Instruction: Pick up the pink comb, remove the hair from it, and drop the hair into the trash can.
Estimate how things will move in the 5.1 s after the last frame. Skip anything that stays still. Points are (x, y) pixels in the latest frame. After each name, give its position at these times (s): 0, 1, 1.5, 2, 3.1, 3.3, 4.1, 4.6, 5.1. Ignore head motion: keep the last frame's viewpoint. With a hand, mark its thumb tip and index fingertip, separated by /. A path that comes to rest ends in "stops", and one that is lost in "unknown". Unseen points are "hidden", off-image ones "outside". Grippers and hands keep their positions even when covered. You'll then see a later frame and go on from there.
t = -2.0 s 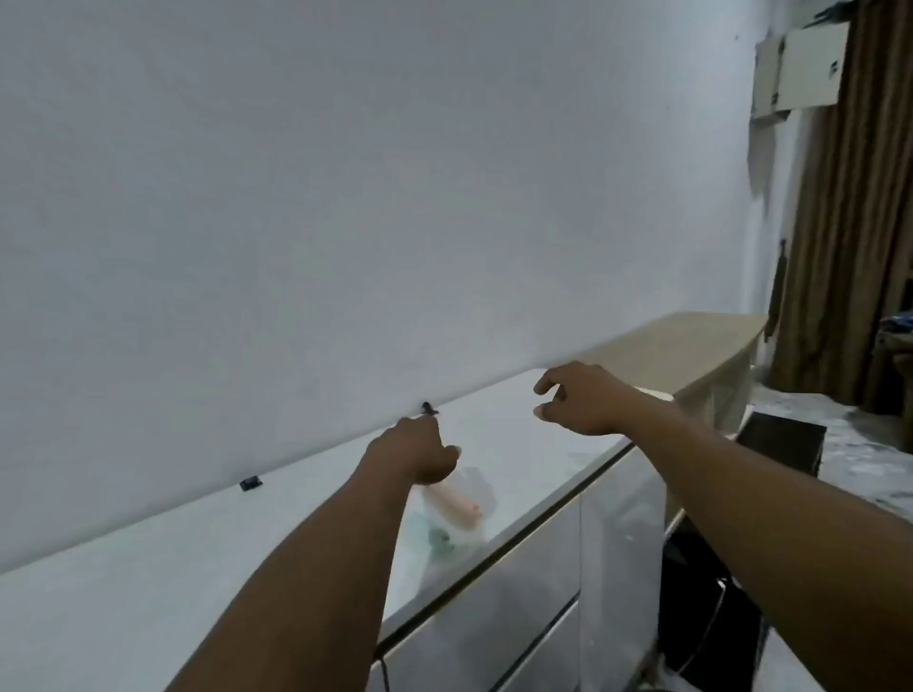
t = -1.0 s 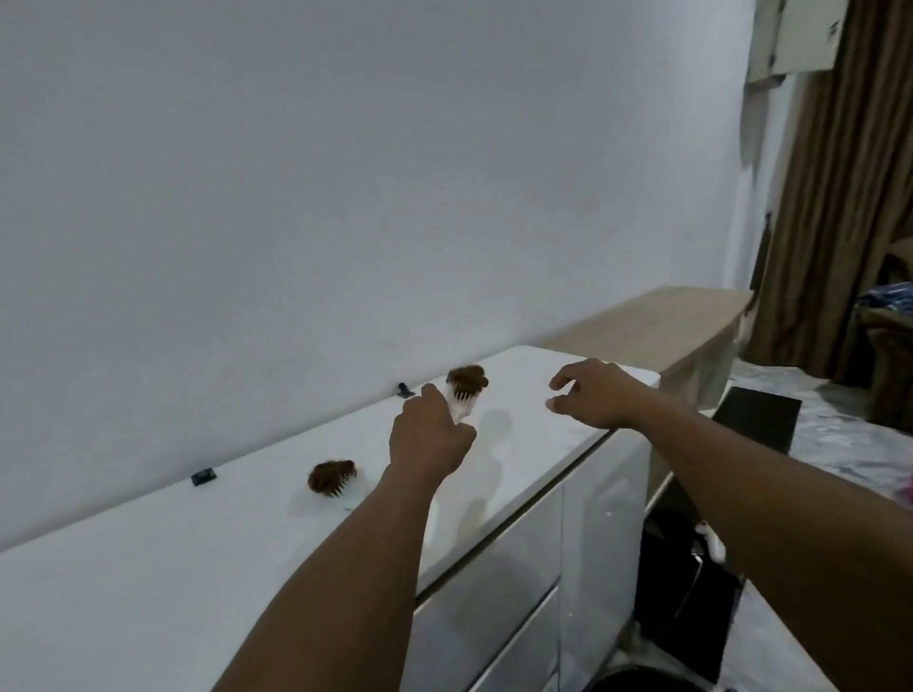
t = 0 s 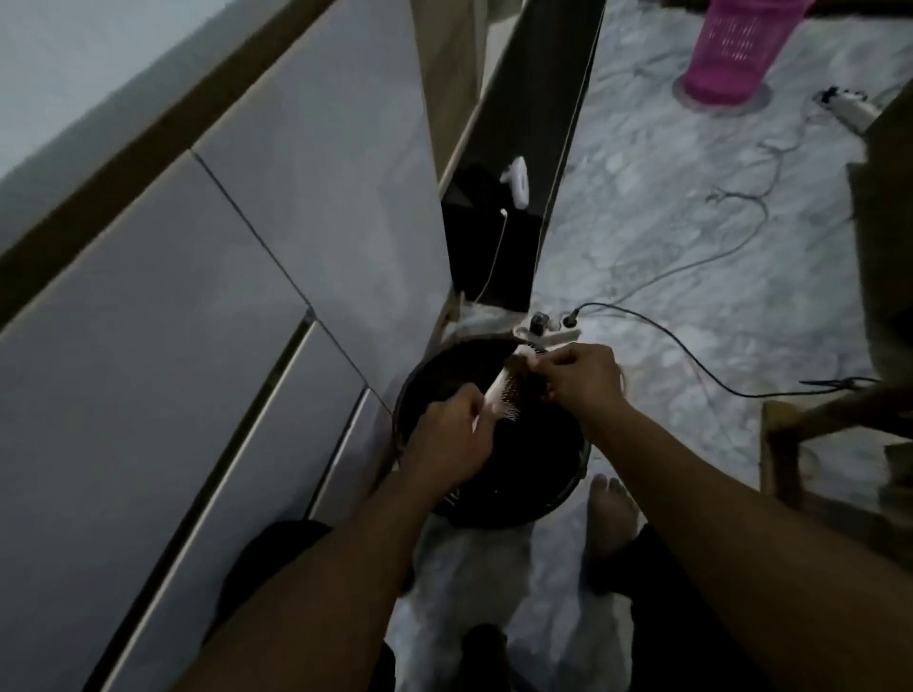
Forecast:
pink comb: (492, 399) (481, 400) (475, 388) (480, 388) (486, 388) (481, 388) (484, 391) (474, 400) (487, 397)
brown hair clump: (525, 380) (505, 378) (496, 361) (503, 359) (514, 367) (509, 365) (512, 368) hidden hidden
left hand: (496, 404)/(480, 418) (486, 399)/(471, 410) (481, 380)/(469, 398) (481, 384)/(485, 394) (489, 382)/(490, 393) (481, 381)/(486, 389) (485, 382)/(488, 394) (473, 391)/(478, 404) (484, 388)/(494, 393)
right hand: (526, 357)/(533, 371) (492, 349)/(505, 360) (485, 368)/(487, 353) (486, 364)/(492, 353) (504, 357)/(507, 359) (504, 351)/(505, 348) (499, 362)/(502, 360) (493, 393)/(506, 387) (501, 368)/(507, 378)

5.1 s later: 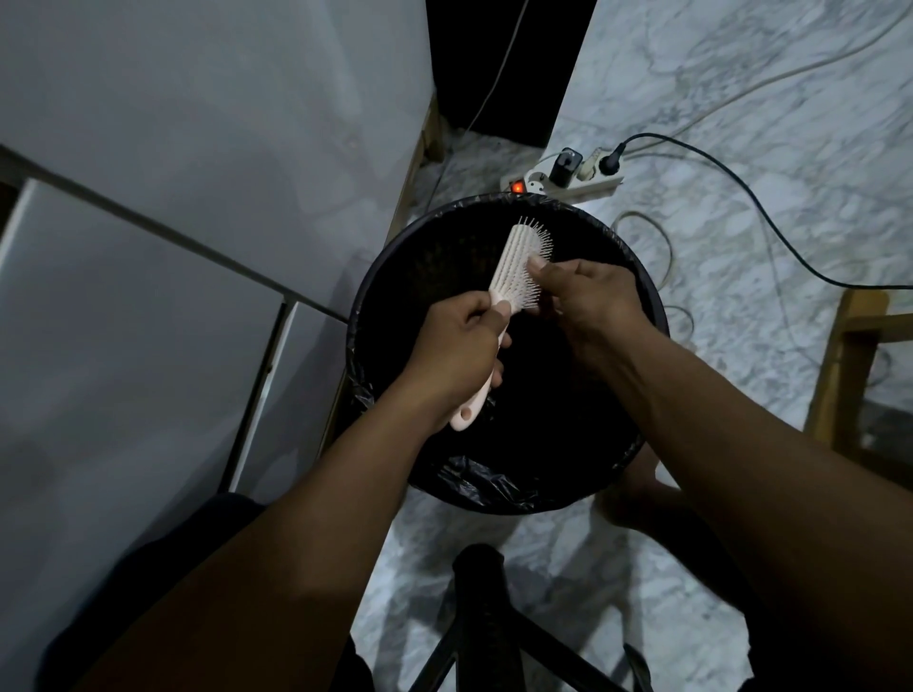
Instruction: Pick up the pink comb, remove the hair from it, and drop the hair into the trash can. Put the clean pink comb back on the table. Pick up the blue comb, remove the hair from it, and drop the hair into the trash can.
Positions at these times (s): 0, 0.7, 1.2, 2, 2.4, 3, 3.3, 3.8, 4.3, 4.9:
pink comb: (502, 311) (506, 327) (437, 346) hidden hidden hidden hidden hidden hidden hidden
left hand: (501, 302)/(517, 309) (497, 327)/(505, 358) (475, 357)/(429, 381) unknown
right hand: (528, 260)/(540, 279) (579, 244)/(571, 268) (579, 251)/(597, 247) unknown

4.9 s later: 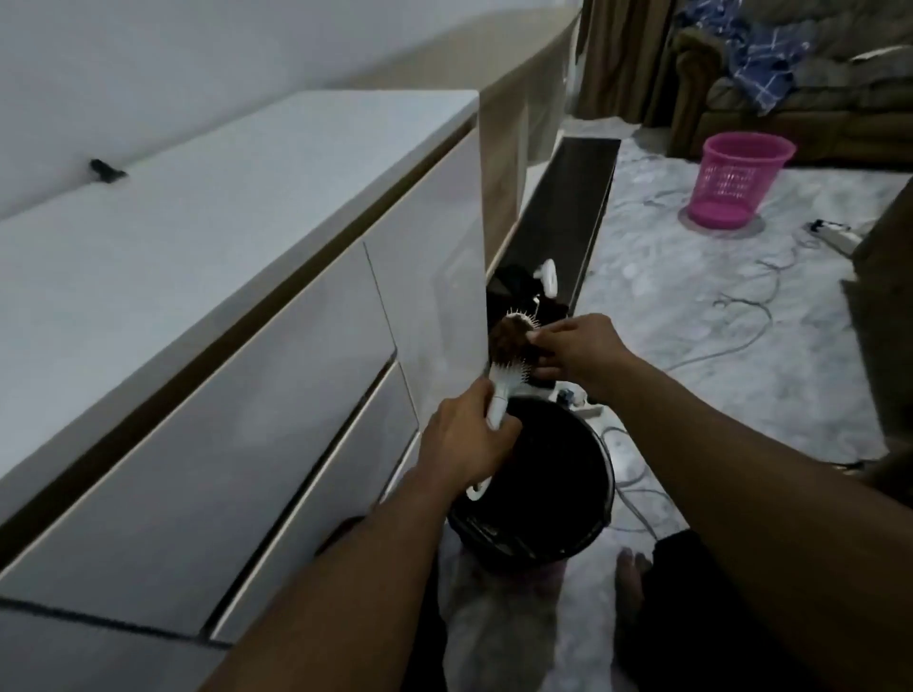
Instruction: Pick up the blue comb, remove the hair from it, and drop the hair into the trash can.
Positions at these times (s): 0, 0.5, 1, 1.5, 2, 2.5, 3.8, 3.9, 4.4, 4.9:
light blue comb: (499, 399) (503, 474) (516, 469) (526, 467) (529, 467) (530, 462) (513, 462) (510, 460) (526, 459) (526, 454)
brown hair clump: (512, 340) (524, 437) (535, 430) (548, 433) (557, 425) (564, 421) (570, 412) (563, 413) hidden hidden
left hand: (515, 416)/(493, 419) (510, 463)/(496, 476) (525, 449)/(516, 463) (534, 449)/(522, 462) (538, 448)/(524, 461) (537, 443)/(524, 455) (521, 439)/(513, 458) (517, 438)/(509, 456) (530, 439)/(524, 458) (532, 435)/(523, 453)
right hand: (529, 342)/(535, 347) (542, 439)/(542, 444) (545, 420)/(539, 429) (547, 423)/(546, 426) (544, 421)/(547, 423) (548, 417)/(549, 420) (544, 417)/(545, 419) (540, 424)/(543, 421) (524, 417)/(532, 432) (548, 402)/(545, 417)

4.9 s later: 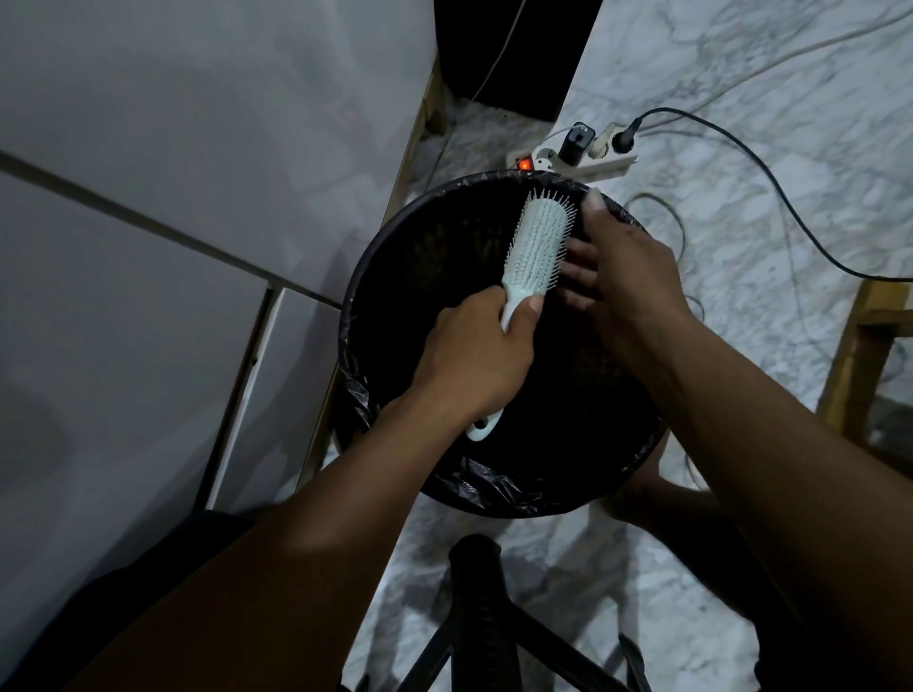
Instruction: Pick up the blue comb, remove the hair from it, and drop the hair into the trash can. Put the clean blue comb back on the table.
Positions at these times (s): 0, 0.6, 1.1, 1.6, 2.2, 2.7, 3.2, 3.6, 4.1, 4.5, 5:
light blue comb: (518, 302) (527, 311) (515, 317) (505, 306) (486, 335) hidden hidden hidden hidden hidden hidden
left hand: (540, 288)/(518, 336) (549, 308)/(514, 344) (542, 321)/(513, 347) (528, 304)/(510, 334) (513, 321)/(487, 381) unknown
right hand: (582, 199)/(566, 228) (607, 185)/(591, 221) (561, 210)/(559, 251) (553, 213)/(548, 278) (591, 291)/(604, 294) unknown

